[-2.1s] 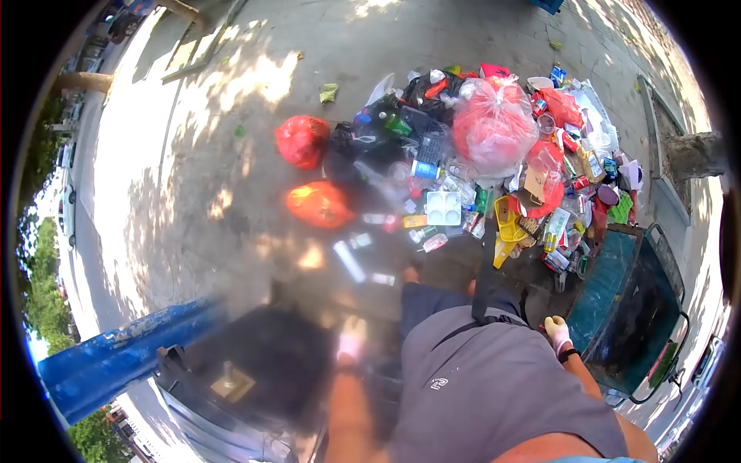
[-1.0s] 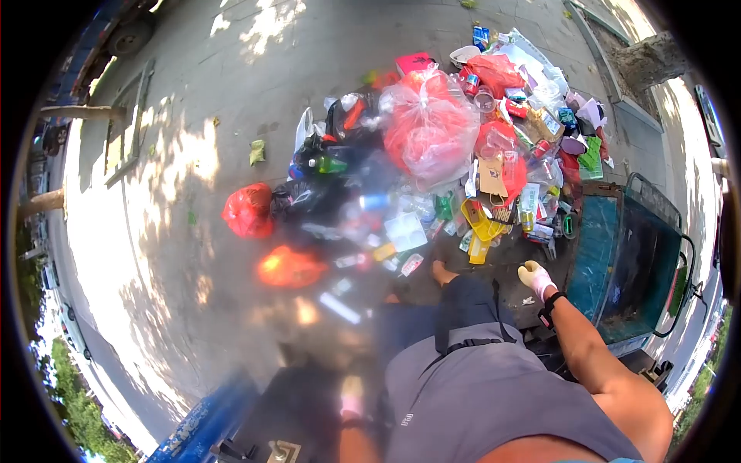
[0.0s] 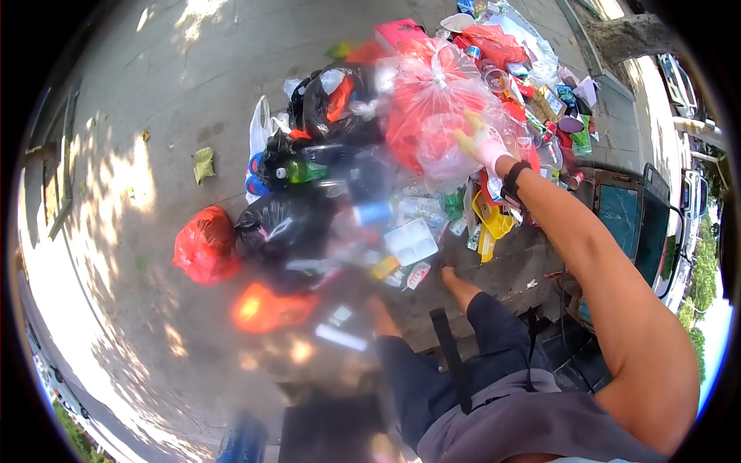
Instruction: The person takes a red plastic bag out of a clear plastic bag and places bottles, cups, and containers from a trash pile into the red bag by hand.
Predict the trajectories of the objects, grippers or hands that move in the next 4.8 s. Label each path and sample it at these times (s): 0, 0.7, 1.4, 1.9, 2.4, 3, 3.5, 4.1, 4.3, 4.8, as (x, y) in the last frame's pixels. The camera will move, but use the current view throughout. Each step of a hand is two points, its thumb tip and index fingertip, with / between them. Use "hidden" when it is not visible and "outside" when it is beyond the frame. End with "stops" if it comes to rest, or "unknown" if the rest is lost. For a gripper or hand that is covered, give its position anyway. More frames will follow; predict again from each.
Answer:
clear plastic bag: (440, 113) (436, 123) (508, 138) (480, 212) (467, 257) (449, 259) (458, 257) (468, 253) (448, 252) (468, 271)
large empty red plastic bag: (433, 110) (437, 104) (508, 101) (486, 180) (463, 229) (429, 226) (449, 222) (457, 214) (438, 208) (465, 233)
left hand: (382, 432)/(380, 427) (389, 427)/(383, 424) (421, 317)/(408, 297) (511, 319)/(504, 283) (491, 341)/(489, 330) (471, 336)/(468, 316) (501, 349)/(497, 324) (473, 359)/(469, 331) (473, 359)/(472, 332) (474, 343)/(473, 337)
right hand: (458, 131)/(466, 111) (433, 119)/(444, 118) (560, 146)/(555, 146) (534, 290)/(531, 277) (515, 313)/(522, 315) (543, 324)/(538, 318) (514, 333)/(511, 317) (499, 357)/(500, 348) (500, 352)/(502, 344) (501, 338)/(499, 328)

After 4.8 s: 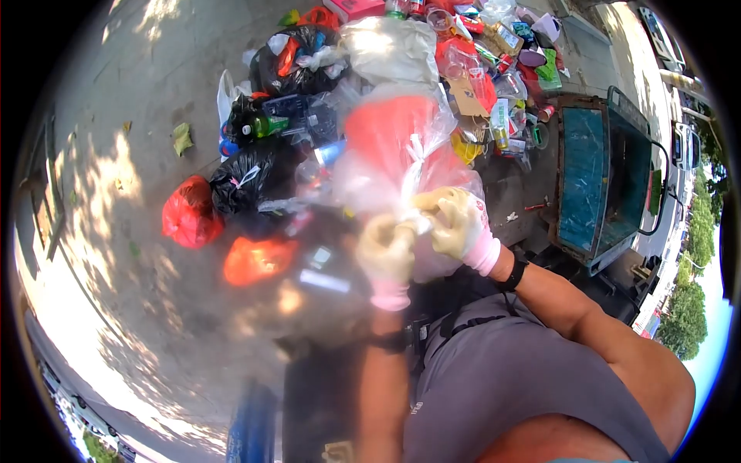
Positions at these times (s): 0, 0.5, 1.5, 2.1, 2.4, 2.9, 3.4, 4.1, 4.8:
clear plastic bag: (402, 171) (371, 166) (368, 184) (371, 185) (373, 197) (379, 189) (371, 184) (390, 194) (351, 200)
large empty red plastic bag: (394, 139) (359, 135) (355, 152) (357, 152) (371, 148) (400, 136) (376, 140) (384, 164) (361, 164)
left hand: (399, 224)/(399, 219) (407, 235)/(403, 235) (383, 222)/(384, 232) (361, 231)/(368, 227) (381, 234)/(383, 229) (306, 268)/(303, 253) (280, 263)/(272, 243) (305, 267)/(305, 247) (265, 273)/(264, 268)
right hand: (427, 218)/(418, 204) (426, 232)/(415, 216) (420, 229)/(412, 227) (445, 226)/(421, 208) (414, 214)/(390, 203) (485, 140)/(477, 129) (471, 126)/(467, 119) (501, 144)/(491, 136) (473, 138)/(464, 131)

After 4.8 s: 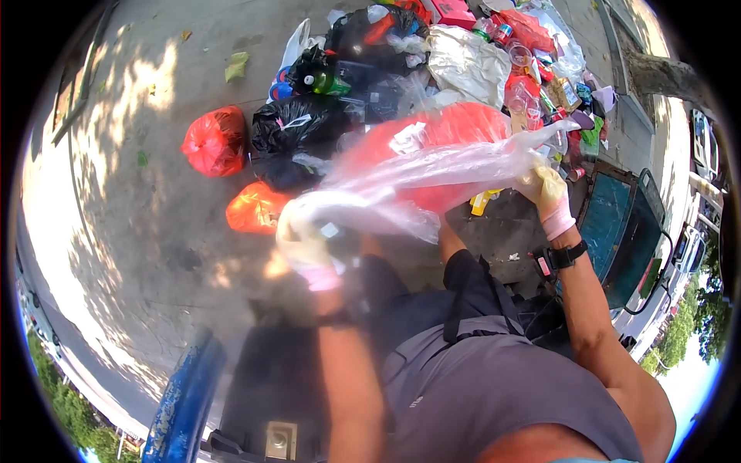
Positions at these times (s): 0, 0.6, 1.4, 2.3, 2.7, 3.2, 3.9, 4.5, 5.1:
clear plastic bag: (417, 174) (400, 148) (460, 187) (446, 178) (423, 185) (418, 191) (413, 179) (417, 167) (443, 162)
large empty red plastic bag: (440, 145) (429, 118) (468, 174) (454, 161) (439, 170) (430, 165) (423, 150) (424, 144) (453, 146)
left hand: (299, 215)/(298, 210) (275, 190)/(291, 170) (375, 187)/(397, 186) (411, 202)/(387, 176) (388, 200)/(397, 189) (352, 196)/(374, 199) (395, 192)/(384, 179) (377, 176)/(358, 160) (384, 161)/(385, 157)
right hand: (535, 164)/(527, 156) (535, 166)/(526, 156) (552, 186)/(548, 180) (543, 185)/(537, 181) (468, 201)/(459, 187) (481, 175)/(484, 174) (431, 172)/(427, 165) (454, 176)/(447, 169) (511, 164)/(511, 148)

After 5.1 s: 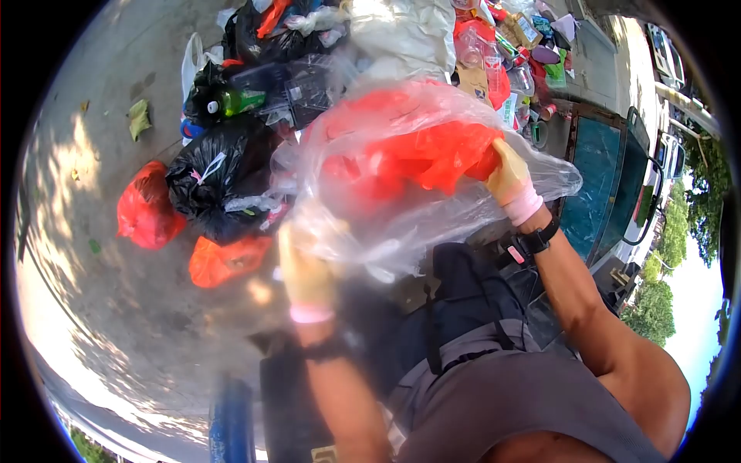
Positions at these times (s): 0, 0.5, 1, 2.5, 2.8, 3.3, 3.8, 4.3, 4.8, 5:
clear plastic bag: (399, 197) (395, 202) (394, 195) (374, 163) (384, 159) (386, 166) (390, 157) (372, 162) (384, 191) (394, 190)
large empty red plastic bag: (408, 148) (393, 191) (429, 179) (450, 204) (452, 188) (469, 198) (485, 177) (470, 206) (503, 166) (533, 167)
left hand: (316, 226)/(317, 215) (320, 227)/(320, 215) (349, 298)/(290, 267) (364, 252)/(353, 224) (309, 227)/(293, 214) (423, 206)/(404, 200) (371, 200)/(372, 193) (360, 225)/(354, 213) (362, 226)/(362, 215) (359, 225)/(362, 217)
right hand: (490, 156)/(488, 135) (449, 246)/(439, 242) (504, 199)/(480, 195) (506, 165)/(503, 157) (515, 181)/(511, 161) (521, 201)/(518, 189) (565, 183)/(566, 163) (481, 285)/(466, 274) (578, 203)/(575, 182) (617, 196)/(616, 171)

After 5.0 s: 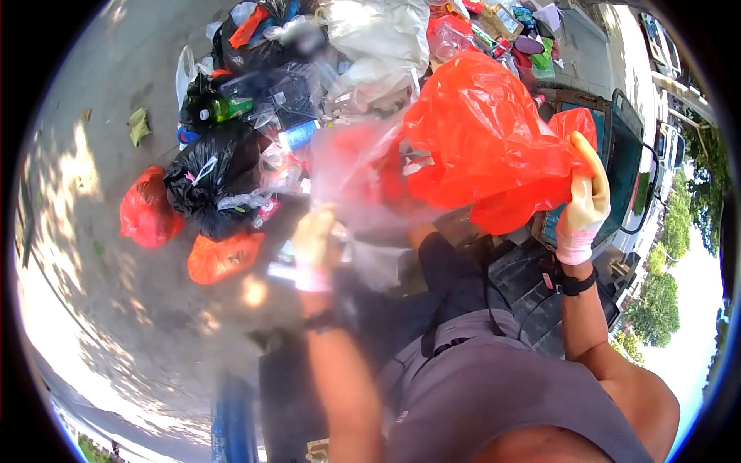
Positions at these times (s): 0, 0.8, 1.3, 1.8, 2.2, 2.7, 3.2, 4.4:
clear plastic bag: (359, 179) (354, 178) (343, 195) (305, 273) (236, 296) (185, 309) (188, 262) (203, 273)
large empty red plastic bag: (486, 145) (487, 144) (514, 138) (485, 158) (449, 156) (380, 187) (391, 194) (482, 204)
left hand: (327, 212)/(331, 206) (303, 216)/(309, 204) (266, 256)/(276, 246) (235, 377)/(235, 364) (196, 400)/(195, 390) (122, 357)/(122, 350) (124, 275)/(116, 266) (431, 236)/(423, 219)
right hand: (580, 167)/(577, 141) (555, 168)/(566, 143) (609, 165)/(600, 157) (591, 150)/(580, 144) (541, 129)/(528, 123) (471, 140)/(454, 133) (484, 166)/(473, 154) (527, 221)/(512, 218)

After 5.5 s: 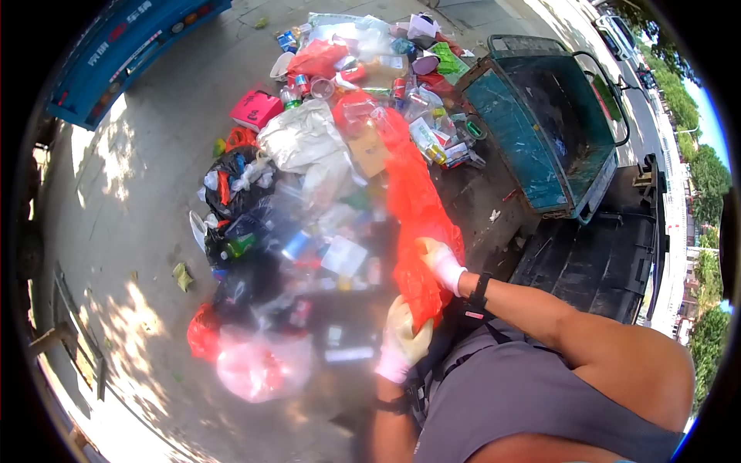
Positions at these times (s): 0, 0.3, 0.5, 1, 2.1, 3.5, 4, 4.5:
large empty red plastic bag: (419, 237) (418, 249) (414, 263) (385, 264) (349, 383) (373, 302) (375, 305) (366, 330)
left hand: (432, 316)/(436, 307) (416, 318)/(415, 299) (385, 312)/(385, 291) (327, 356)/(317, 343) (343, 444)/(335, 442) (404, 336)/(404, 330) (392, 346)/(391, 339) (380, 357)/(383, 355)
right hand: (413, 251)/(411, 245) (409, 258)/(404, 250) (397, 267)/(391, 260) (411, 250)/(399, 245) (435, 265)/(431, 257) (402, 296)/(395, 288) (402, 298)/(394, 291) (391, 326)/(389, 322)

